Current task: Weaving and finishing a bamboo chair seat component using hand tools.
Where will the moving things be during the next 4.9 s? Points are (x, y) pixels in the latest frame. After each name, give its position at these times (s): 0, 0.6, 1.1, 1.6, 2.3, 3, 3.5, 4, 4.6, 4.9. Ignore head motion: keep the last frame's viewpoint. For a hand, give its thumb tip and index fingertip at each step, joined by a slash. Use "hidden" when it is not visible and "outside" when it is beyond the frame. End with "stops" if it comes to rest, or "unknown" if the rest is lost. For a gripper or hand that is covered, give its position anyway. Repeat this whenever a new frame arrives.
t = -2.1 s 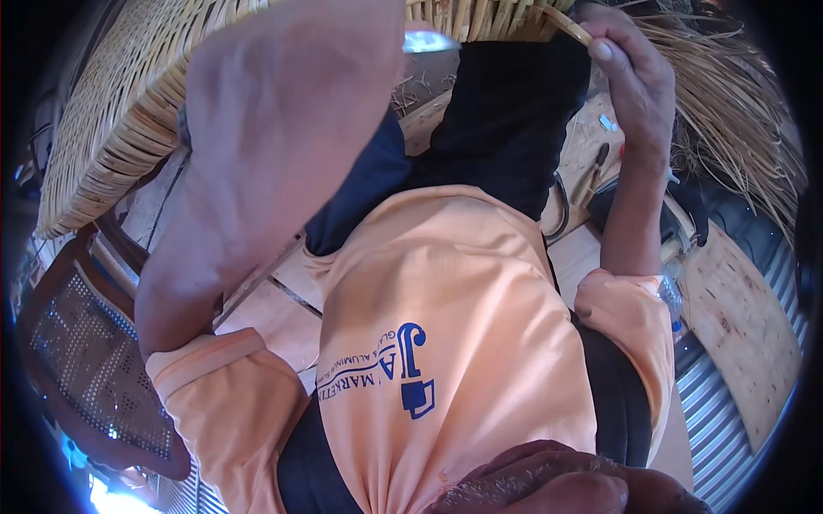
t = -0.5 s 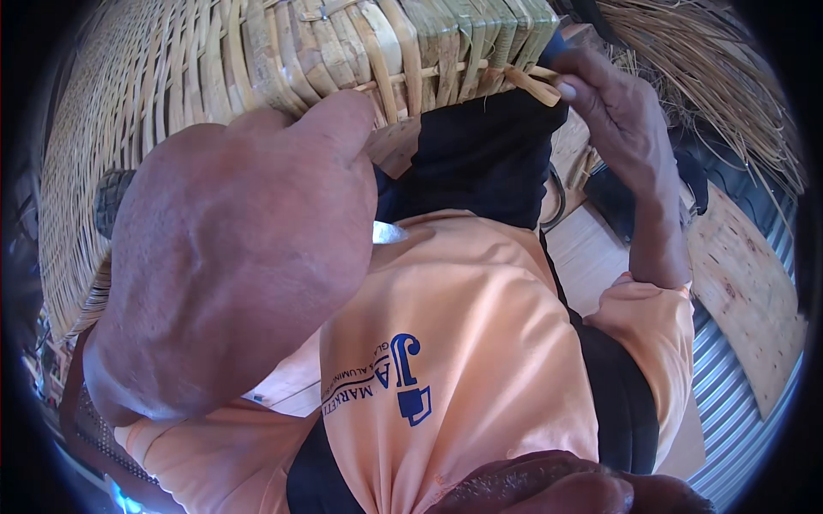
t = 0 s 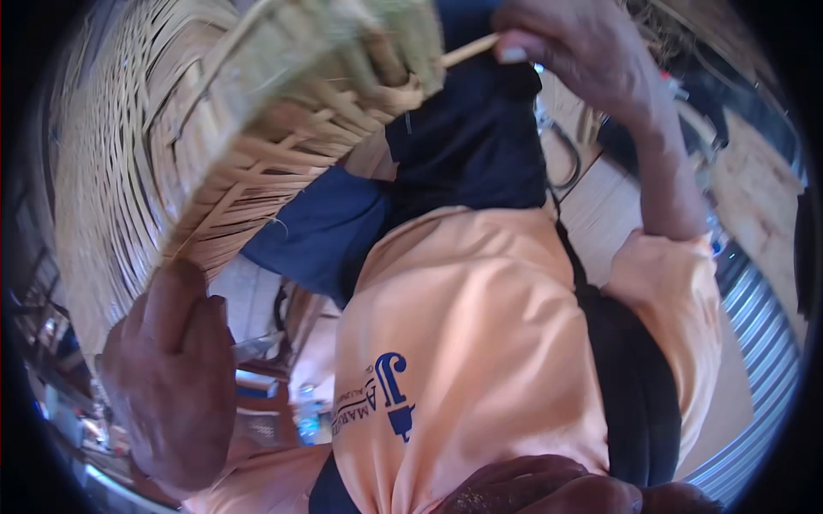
woven bamboo seat panel: (219, 122) (141, 163) (142, 213) (140, 283) (140, 322) (571, 282) stops
small knife with dark handle: (318, 294) (293, 303) (186, 371) hidden hidden hidden hidden hidden hidden hidden
metal cutting shears: (557, 144) (557, 144) (557, 144) (557, 144) (557, 144) (557, 144) (557, 144) (556, 153) (623, 136) (608, 107)
left hand: (196, 323)/(199, 323) (286, 290)/(269, 282) (184, 381)/(174, 371) (153, 423)/(143, 408) (132, 409)/(132, 396) (147, 447)/(148, 426) unknown
right hand: (504, 45)/(517, 23) (413, 69)/outside (474, 30)/outside (476, 19)/outside (302, 167)/(283, 160) (521, 103)/(530, 58) (555, 122)/(562, 104) (540, 156)/(551, 127) (521, 84)/(523, 65) (500, 56)/(510, 40)

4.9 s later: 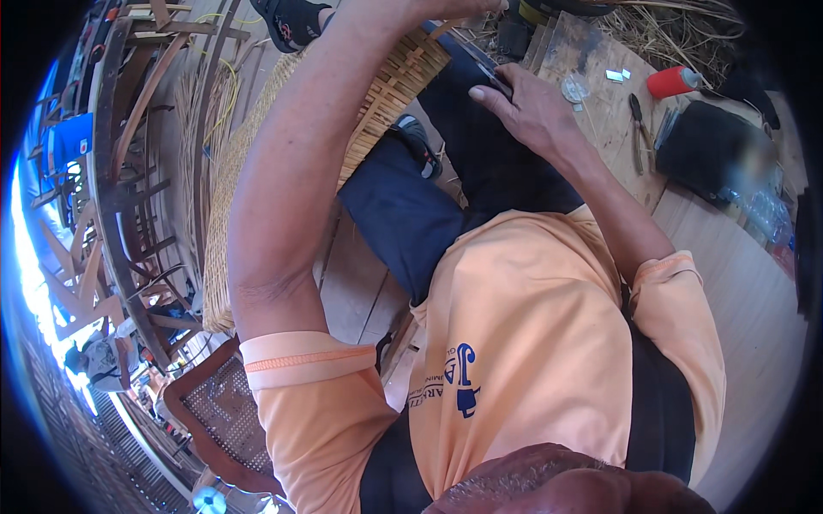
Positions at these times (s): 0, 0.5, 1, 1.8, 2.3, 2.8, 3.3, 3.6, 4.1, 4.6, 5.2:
woven bamboo seat panel: (366, 116) (366, 116) (366, 116) (275, 184) (297, 173) stops
small knife with dark handle: hidden hidden (439, 160) (413, 55) (561, 63) hidden hidden hidden (528, 67) (531, 55) hidden
metal cutting shears: (494, 80) (490, 70) (598, 174) (602, 205) stops
red glue bottle: (673, 82) (673, 82) (673, 82) (673, 82) (673, 82) (673, 82) (673, 82) (673, 82) (673, 82) (679, 75) (598, 49)
left hand: outside outside (449, 93)/(470, 113) (423, 64)/(405, 52) (569, 76)/(570, 80) (569, 96)/(572, 102) (569, 103)/(577, 109) (565, 106)/(562, 111) (540, 73)/(545, 80) (546, 57)/(551, 62) (608, 62)/(613, 41)
right hand: (473, 89)/(503, 82) (467, 79)/(493, 70) (591, 188)/(610, 179) (593, 104)/(589, 100) (597, 92)/(597, 92) (589, 99)/(587, 97) (596, 103)/(591, 101) (615, 124)/(611, 116) (633, 87)/(626, 71) (675, 78)/(678, 62) (604, 46)/(604, 19)

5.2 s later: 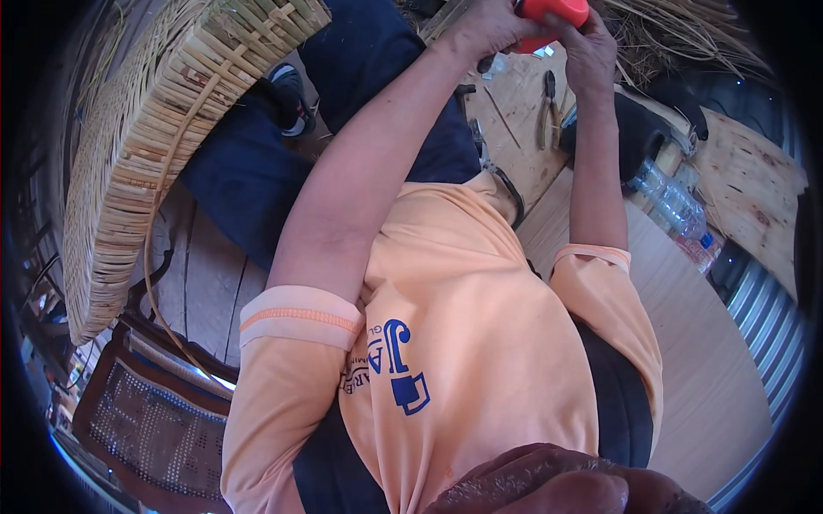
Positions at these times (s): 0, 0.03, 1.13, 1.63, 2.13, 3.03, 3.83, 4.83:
small knife with dark handle: hidden hidden (500, 21) hidden hidden (472, 59) hidden hidden
red glue bottle: (550, 18) (551, 19) (532, 22) (541, 31) (523, 53) (563, 27) hidden hidden
left hand: (547, 34)/(560, 16) (542, 32)/(557, 13) (542, 46)/(536, 22) (546, 48)/(552, 26) (538, 44)/(540, 27) (537, 45)/(531, 16) (557, 41)/(554, 15) (551, 43)/(544, 25)
right hand: (549, 18)/outside (547, 19)/outside (536, 34)/(548, 9) (541, 42)/(545, 3) (533, 39)/(542, 5) (515, 52)/(529, 21) (520, 47)/(533, 12) (529, 45)/(537, 22)

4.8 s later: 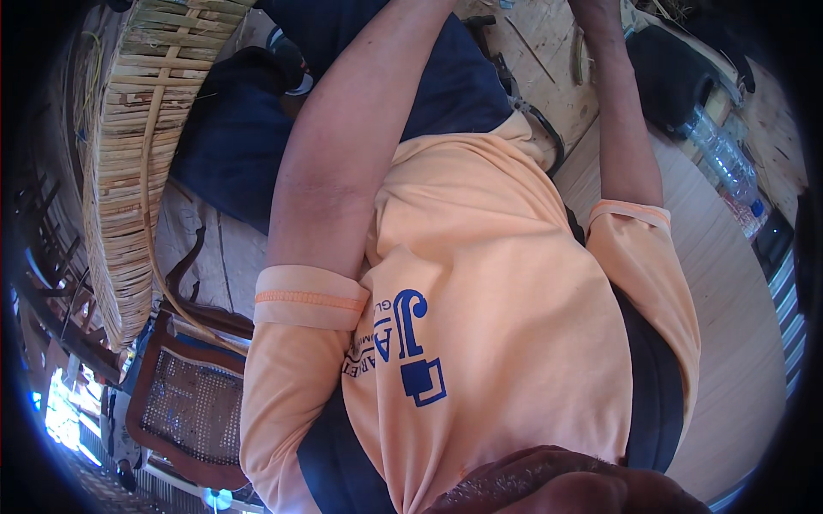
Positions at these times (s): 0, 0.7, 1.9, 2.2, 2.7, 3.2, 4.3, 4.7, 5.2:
red glue bottle: hidden hidden hidden hidden hidden outside (649, 6) outside (659, 9)
thin bamboo stick: (531, 50) (531, 50) (531, 50) (531, 50) (531, 50) (531, 50) (531, 50) (531, 50) (524, 32)
right hand: outside outside outside outside outside outside (651, 5)/outside outside (530, 44)/(533, 40)

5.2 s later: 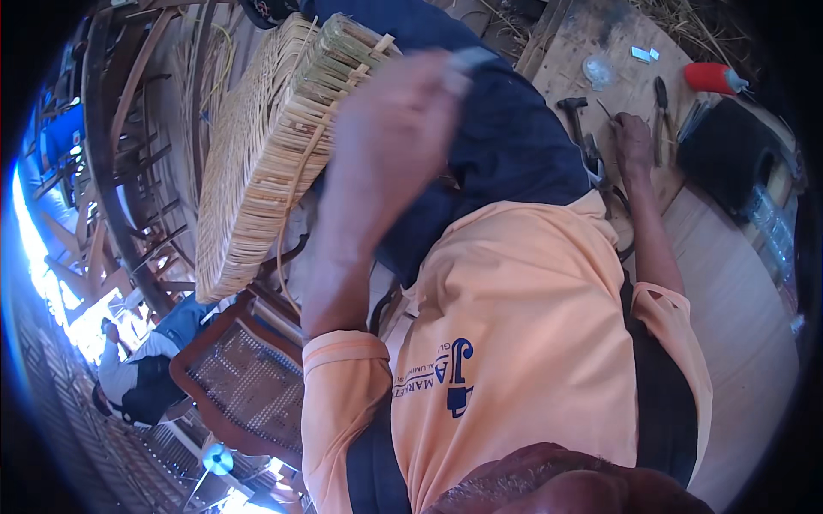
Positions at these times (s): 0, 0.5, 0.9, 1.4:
woven bamboo seat panel: (264, 154) (241, 176) (247, 170) (255, 167)
small knife with dark handle: (460, 67) (358, 41) (392, 31) (384, 26)
thin bamboo stick: (607, 113) (622, 87) (614, 78) (603, 75)
left hand: (462, 87)/(456, 72) (356, 52)/(366, 26) (401, 39)/(388, 31) (401, 34)/(387, 41)
right hand: (614, 124)/(617, 119) (623, 101)/(624, 93) (633, 90)/(627, 80) (616, 83)/(612, 77)

